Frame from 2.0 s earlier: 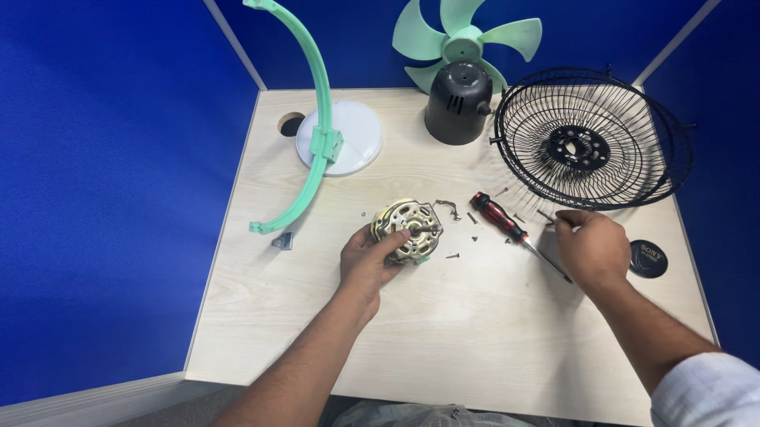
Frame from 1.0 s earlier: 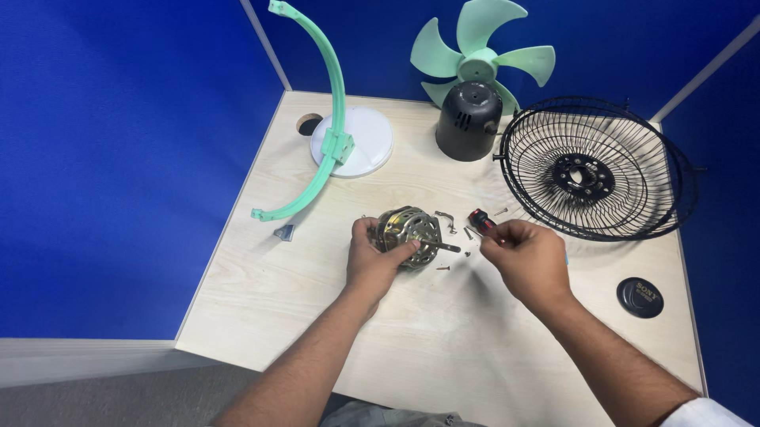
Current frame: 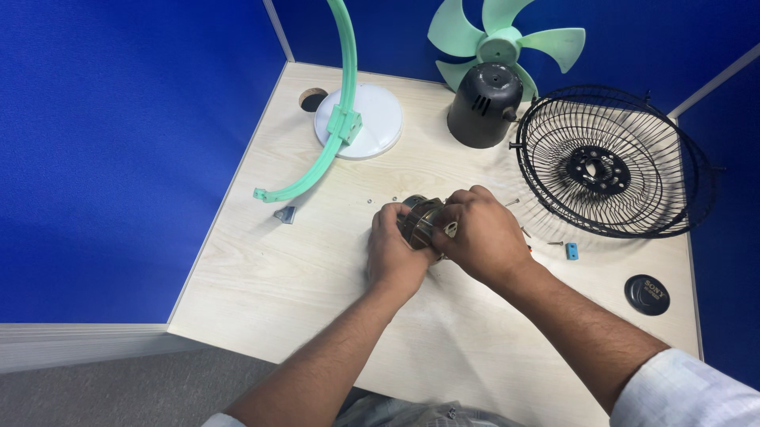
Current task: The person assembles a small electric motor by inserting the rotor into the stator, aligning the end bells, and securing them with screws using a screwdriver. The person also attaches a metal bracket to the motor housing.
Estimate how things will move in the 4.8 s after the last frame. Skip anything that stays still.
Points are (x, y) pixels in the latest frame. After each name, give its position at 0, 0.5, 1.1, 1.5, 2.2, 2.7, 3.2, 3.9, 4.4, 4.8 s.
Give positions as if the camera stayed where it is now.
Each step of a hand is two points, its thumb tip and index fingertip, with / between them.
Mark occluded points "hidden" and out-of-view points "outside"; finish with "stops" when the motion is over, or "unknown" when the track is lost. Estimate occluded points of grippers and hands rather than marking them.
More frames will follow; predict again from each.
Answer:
brass-colored rear end bell: (414, 208) (409, 202) (413, 205) (428, 198) (433, 197) (435, 194) (430, 192) (447, 196) (443, 203) (444, 202)
small metal nut: (394, 198) (394, 198) (394, 198) (394, 198) (394, 198) (394, 198) (414, 196) (448, 193) hidden hidden
left hand: (443, 251)/(408, 213) (445, 247)/(401, 207) (438, 243)/(413, 206) (437, 248)/(423, 200) (432, 249)/(427, 200) (431, 256)/(427, 205) (430, 255)/(426, 205) (433, 259)/(431, 211) stops
right hand: (441, 237)/(441, 228) (421, 216)/(413, 177) (421, 219)/(425, 202) (426, 218)/(435, 204) (428, 221)/(437, 215) (418, 193)/(411, 188) (402, 194)/(392, 190) (458, 195)/(450, 194) (460, 212)/(454, 212) (442, 252)/(449, 222)

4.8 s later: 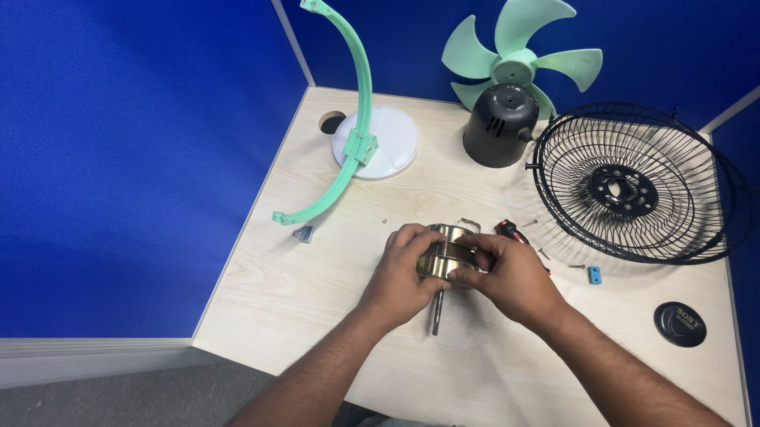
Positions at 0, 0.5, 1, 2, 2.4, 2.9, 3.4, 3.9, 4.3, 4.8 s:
metal motor body with shaft: (446, 260) (448, 261) (451, 262) (456, 261) (455, 259) (446, 268) (443, 251) (431, 232) (439, 228) (464, 241)
brass-colored rear end bell: (450, 235) (451, 235) (453, 235) (466, 232) (463, 233) (447, 214) stops
left hand: (448, 286)/(442, 236) (449, 280)/(443, 238) (446, 255)/(443, 240) (443, 253)/(443, 236) (440, 255)/(435, 224) (450, 310)/(441, 223) (452, 286)/(435, 224) (420, 221)/(424, 219) (422, 216)/(434, 220) (449, 229)/(458, 229)
right hand: (454, 279)/(462, 247) (458, 263)/(466, 247) (453, 263)/(463, 252) (482, 273)/(486, 216) (456, 297)/(481, 230) (474, 288)/(471, 249) (471, 276)/(479, 245) (490, 264)/(481, 265) (496, 250)/(491, 241) (454, 250)/(477, 207)

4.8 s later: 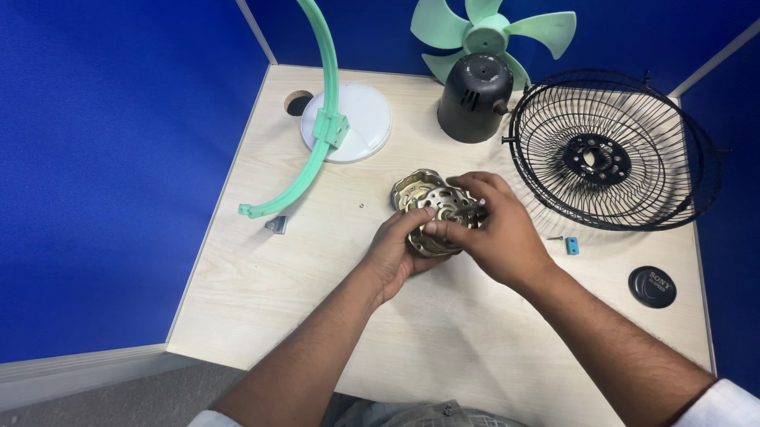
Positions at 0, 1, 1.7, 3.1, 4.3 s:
metal motor body with shaft: (444, 221) (456, 214) (475, 207) (454, 223) (451, 227)
left hand: (428, 210)/(439, 209) (400, 172)/(441, 198) (402, 203)/(393, 207) (432, 199)/(438, 192) (420, 196)/(418, 197)
right hand: (435, 231)/(456, 186) (454, 210)/(454, 189) (492, 188)/(468, 186) (453, 221)/(456, 195) (448, 227)/(452, 199)

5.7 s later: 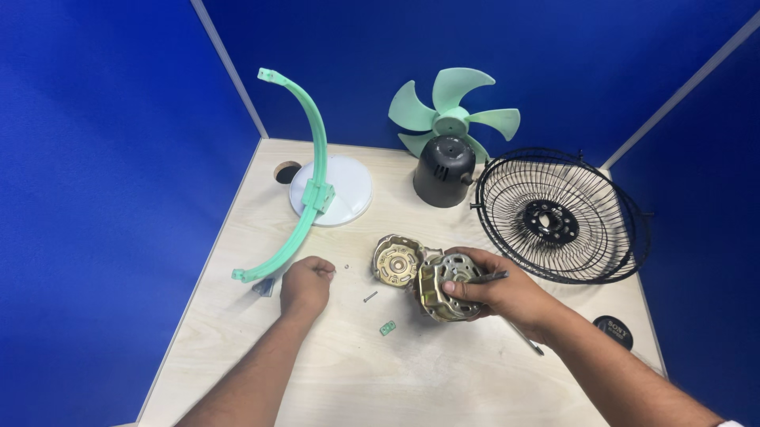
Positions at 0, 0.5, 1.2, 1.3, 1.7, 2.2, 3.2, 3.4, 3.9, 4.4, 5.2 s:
metal motor body with shaft: (450, 287) (453, 279) (459, 280) (460, 282) (460, 278) (456, 273) (425, 262) (415, 251) (409, 255) (414, 265) (422, 279)
brass-colored rear end bell: (398, 261) (398, 261) (396, 258) (398, 259) (397, 261) (403, 275) (367, 238) (358, 243) (356, 251) (366, 262) (380, 276)
left hand: (326, 273)/(332, 271) (336, 274)/(343, 270) (383, 260)/(372, 262) (383, 258)/(373, 261) (382, 267)/(372, 253) (385, 271)/(396, 272) (374, 247)/(378, 220) (368, 243)/(375, 219) (358, 238)/(380, 222) (377, 244)/(394, 231) (395, 267)/(403, 239)
right hand: (442, 283)/(443, 260) (445, 274)/(453, 252) (457, 268)/(464, 256) (457, 270)/(464, 257) (459, 268)/(458, 253) (455, 263)/(451, 249) (431, 262)/(438, 242) (419, 252)/(425, 231) (403, 259)/(424, 231) (406, 272)/(436, 235) (423, 276)/(430, 256)

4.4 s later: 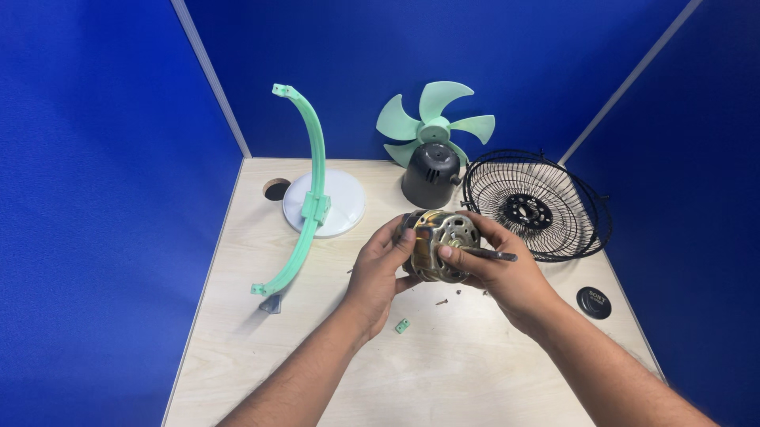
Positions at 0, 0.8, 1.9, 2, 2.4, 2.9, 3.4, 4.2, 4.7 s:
metal motor body with shaft: (443, 246) (448, 259) (435, 257) (435, 258) (446, 275) (434, 278) (401, 279) (338, 290) (332, 290)
brass-colored rear end bell: (413, 240) (425, 253) (412, 250) (412, 251) (422, 271) (411, 275) (376, 274) (304, 288) (293, 289)
left hand: (409, 228)/(415, 218) (426, 249)/(422, 226) (394, 246)/(405, 237) (394, 247)/(407, 238) (435, 272)/(421, 256) (444, 297)/(415, 259) (404, 293)/(376, 256) (336, 301)/(316, 274) (331, 301)/(307, 277)
right hand: (443, 249)/(455, 218) (452, 255)/(451, 239) (409, 263)/(459, 221) (416, 268)/(455, 231) (443, 268)/(445, 263) (442, 268)/(427, 271) (433, 292)/(406, 273) (381, 280)/(354, 260) (374, 269)/(373, 267)

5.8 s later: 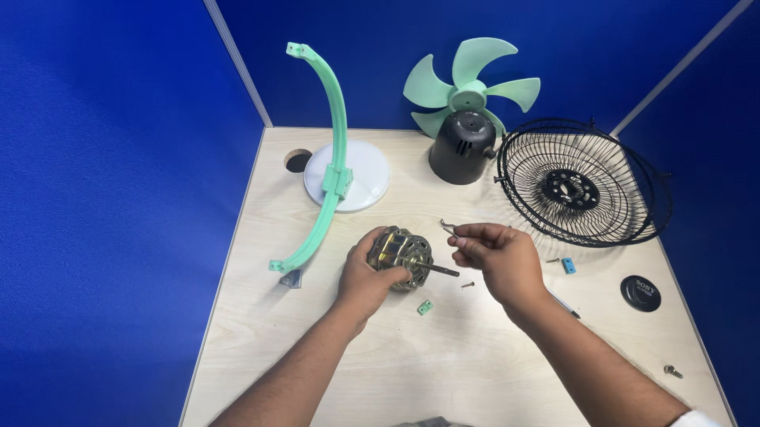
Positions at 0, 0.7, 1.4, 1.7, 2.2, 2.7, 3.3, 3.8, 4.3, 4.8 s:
metal motor body with shaft: (404, 260) (399, 260) (402, 258) (395, 252) (395, 256) (396, 257) (399, 259) (400, 265) (391, 255) (384, 250)
brass-colored rear end bell: (381, 250) (376, 250) (380, 246) (370, 244) (371, 246) (372, 248) (375, 249) (377, 251) (386, 235) (393, 228)
long metal screw: (455, 235) (404, 241) (398, 230) (404, 226) (401, 236) (399, 236) (393, 237) (388, 239) hidden hidden
left hand: (407, 277)/(385, 229) (402, 280)/(381, 231) (402, 278)/(386, 229) (395, 271)/(379, 227) (395, 273)/(377, 230) (398, 276)/(380, 230) (399, 280)/(384, 229) (398, 284)/(380, 233) (382, 277)/(390, 228) (374, 264)/(390, 224)
right hand: (458, 238)/(453, 231) (413, 244)/(412, 243) (408, 232)/(408, 230) (415, 228)/(417, 226) (410, 233)/(411, 234) (407, 232)/(409, 232) (405, 234)/(400, 230) (400, 235)/(401, 230) (404, 242)/(408, 233) (398, 253)/(410, 247)

